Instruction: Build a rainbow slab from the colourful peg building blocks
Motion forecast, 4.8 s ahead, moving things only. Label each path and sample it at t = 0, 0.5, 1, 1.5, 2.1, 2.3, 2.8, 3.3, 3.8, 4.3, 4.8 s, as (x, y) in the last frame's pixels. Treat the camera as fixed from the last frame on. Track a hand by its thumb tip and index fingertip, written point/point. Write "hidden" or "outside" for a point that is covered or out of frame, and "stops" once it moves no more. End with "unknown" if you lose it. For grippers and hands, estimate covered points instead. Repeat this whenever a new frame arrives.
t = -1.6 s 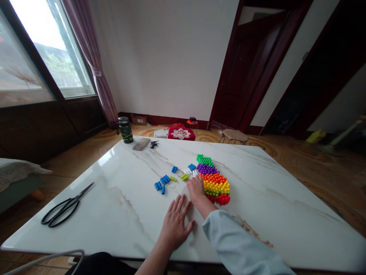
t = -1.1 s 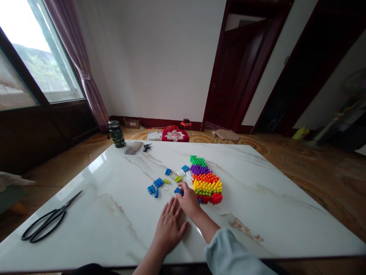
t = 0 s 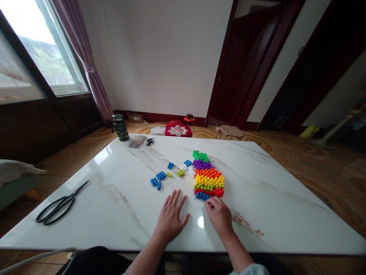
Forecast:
blue peg block strip: (161, 176) (161, 176) (161, 174) (162, 176) (214, 198) stops
blue peg block strip: (188, 163) (188, 163) (188, 163) (188, 163) (188, 163) (188, 163) (188, 163) (185, 163) (183, 163) (164, 168) (162, 173)
blue peg block pair: (170, 166) (170, 166) (170, 166) (170, 166) (170, 166) (170, 166) (170, 166) (170, 166) (170, 166) (162, 172) (160, 175)
right hand: (208, 202)/(207, 204) (199, 198)/(196, 197) (163, 178)/(156, 176) (165, 177)/(162, 178) (217, 200)/(216, 195) (222, 199)/(219, 196) (220, 197)/(219, 191) (186, 163)/(183, 162) (185, 161)/(183, 161) (161, 171)/(164, 166) (161, 178)/(159, 172)

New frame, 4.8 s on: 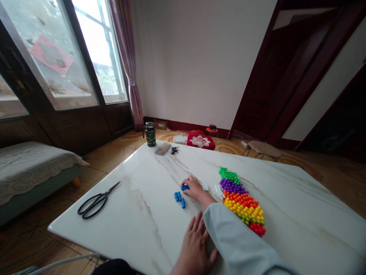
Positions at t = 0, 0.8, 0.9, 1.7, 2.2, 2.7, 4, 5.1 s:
blue peg block strip: (185, 186) (211, 232) (209, 226) (261, 250) (271, 250) (270, 244) (259, 238) (259, 238)
blue peg block pair: (184, 189) (209, 229) (208, 225) (274, 253) (283, 245) (275, 242) (284, 247) (267, 236)
left hand: (216, 252)/(214, 219) (209, 245)/(208, 215) (208, 243)/(208, 216) (211, 243)/(209, 216) stops
right hand: (185, 193)/(183, 185) (209, 233)/(209, 226) (209, 229)/(207, 222) (280, 256)/(272, 247) (291, 252)/(283, 243) (279, 248)/(272, 239) (282, 250)/(284, 239) (275, 249)/(267, 223)

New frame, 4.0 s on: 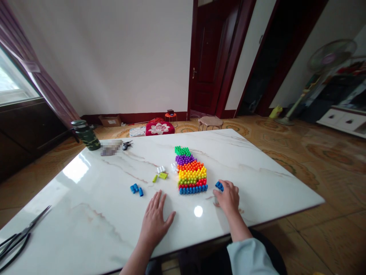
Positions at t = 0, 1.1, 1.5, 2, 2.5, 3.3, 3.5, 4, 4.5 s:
blue peg block pair: (220, 186) (211, 185) (209, 182) stops
blue peg block pair: (134, 188) (134, 188) (134, 188) (134, 188) (134, 188) (136, 188) (142, 196) (160, 203) (162, 199)
single blue peg block: (141, 192) (141, 192) (141, 192) (141, 192) (141, 192) (141, 194) (145, 200) (162, 200) (170, 196)
left hand: (171, 211)/(166, 194) (171, 212)/(166, 194) (172, 212)/(166, 195) (161, 210)/(163, 197) (174, 176)/(175, 163) (142, 190)/(142, 178) (148, 202)/(151, 194) (164, 202)/(169, 196) (165, 198)/(166, 194)
right hand: (219, 189)/(219, 181) (215, 190)/(209, 176) (215, 188)/(209, 177) (169, 202)/(165, 203) (171, 205)/(165, 200) (170, 204)/(165, 204) (169, 203)/(165, 202) (168, 203)/(165, 190) (170, 197)/(169, 197)

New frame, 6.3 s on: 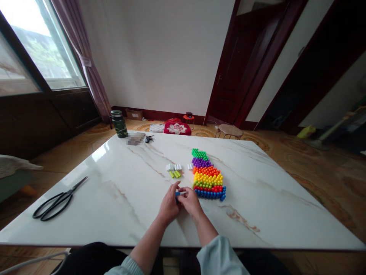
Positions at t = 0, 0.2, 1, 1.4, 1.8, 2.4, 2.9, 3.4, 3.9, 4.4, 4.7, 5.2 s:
blue peg block pair: (178, 194) (185, 197) (201, 201) (204, 198) stops
left hand: (179, 202)/(181, 184) (178, 200)/(186, 192) (186, 201)/(187, 198) (185, 201)/(186, 201) (185, 200)/(187, 201) (184, 200)/(186, 201) (170, 191)/(175, 185) (182, 171)/(177, 165) (165, 167)/(170, 164) (182, 165)/(188, 163) (193, 170)/(190, 165) (187, 170)/(185, 167)
right hand: (177, 194)/(179, 191) (186, 192)/(187, 191) (202, 202)/(202, 201) (208, 200)/(208, 198) (237, 190)/(234, 184) (226, 193)/(232, 186) (182, 203)/(178, 207) (182, 208)/(178, 206) stops

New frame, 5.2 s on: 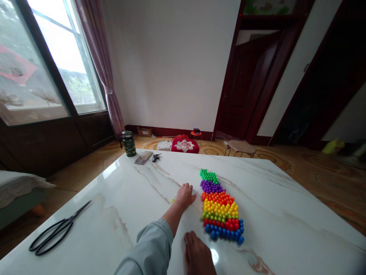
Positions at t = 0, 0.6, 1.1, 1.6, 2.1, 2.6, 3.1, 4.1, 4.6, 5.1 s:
white peg block strip: hidden (177, 214) (179, 219) (182, 226) (184, 233) (178, 230) (181, 226) (187, 234) (210, 241) (224, 238)
white peg block strip: (195, 196) (190, 202) (192, 209) (188, 223) (190, 234) (194, 233) (227, 248) (227, 241) (227, 241) (238, 246)
small white peg block cluster: hidden (174, 215) (176, 221) (178, 227) (181, 236) (176, 233) (176, 231) (178, 233) stops
left hand: (194, 195)/(193, 191) (176, 218)/(179, 206) (189, 216)/(194, 206) (180, 232)/(183, 220) (183, 241)/(191, 229) (185, 229)/(188, 225) (185, 229)/(186, 224) (186, 232)/(187, 228) (187, 230)/(187, 227) (186, 231)/(187, 231)
right hand: (190, 248)/(184, 242) (190, 245)/(184, 244) (190, 246)/(184, 240) (190, 239)/(191, 221) (191, 236)/(190, 234) (193, 234)/(190, 232) (232, 252)/(229, 247) (196, 246)/(192, 227) (213, 245)/(210, 241) (243, 249)/(242, 246)

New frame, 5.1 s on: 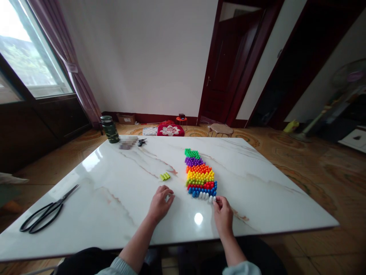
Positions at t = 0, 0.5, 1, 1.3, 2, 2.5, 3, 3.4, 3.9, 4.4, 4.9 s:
small white peg block cluster: (168, 198) (177, 201) (187, 204) (190, 210) (200, 201) (203, 202) (202, 199) (202, 199) (202, 199) (202, 199) hidden
lime green peg block pair: (166, 176) (166, 176) (166, 176) (166, 176) (166, 176) (166, 176) (166, 176) (166, 176) (166, 176) (177, 183) (192, 193)
single lime green peg block: (162, 177) (162, 177) (162, 177) (162, 177) (162, 177) (162, 177) (164, 183) (166, 188) (169, 194) stops
left hand: (173, 196)/(174, 195) (173, 191)/(177, 193) (180, 200)/(186, 194) (191, 214)/(191, 203) (197, 206)/(196, 198) (200, 210)/(206, 203) (169, 184)/(171, 174) (169, 185)/(173, 184) (168, 195)/(171, 186) (164, 197)/(171, 190) (165, 196)/(171, 190)
right hand: (215, 200)/(215, 198) (202, 205)/(201, 202) (189, 205)/(189, 199) (193, 204)/(190, 212) (211, 204)/(210, 203) (207, 205)/(204, 200) (191, 209)/(189, 212) (191, 210)/(189, 214) (191, 210)/(184, 205) (180, 190)/(177, 190) (192, 191)/(191, 189)

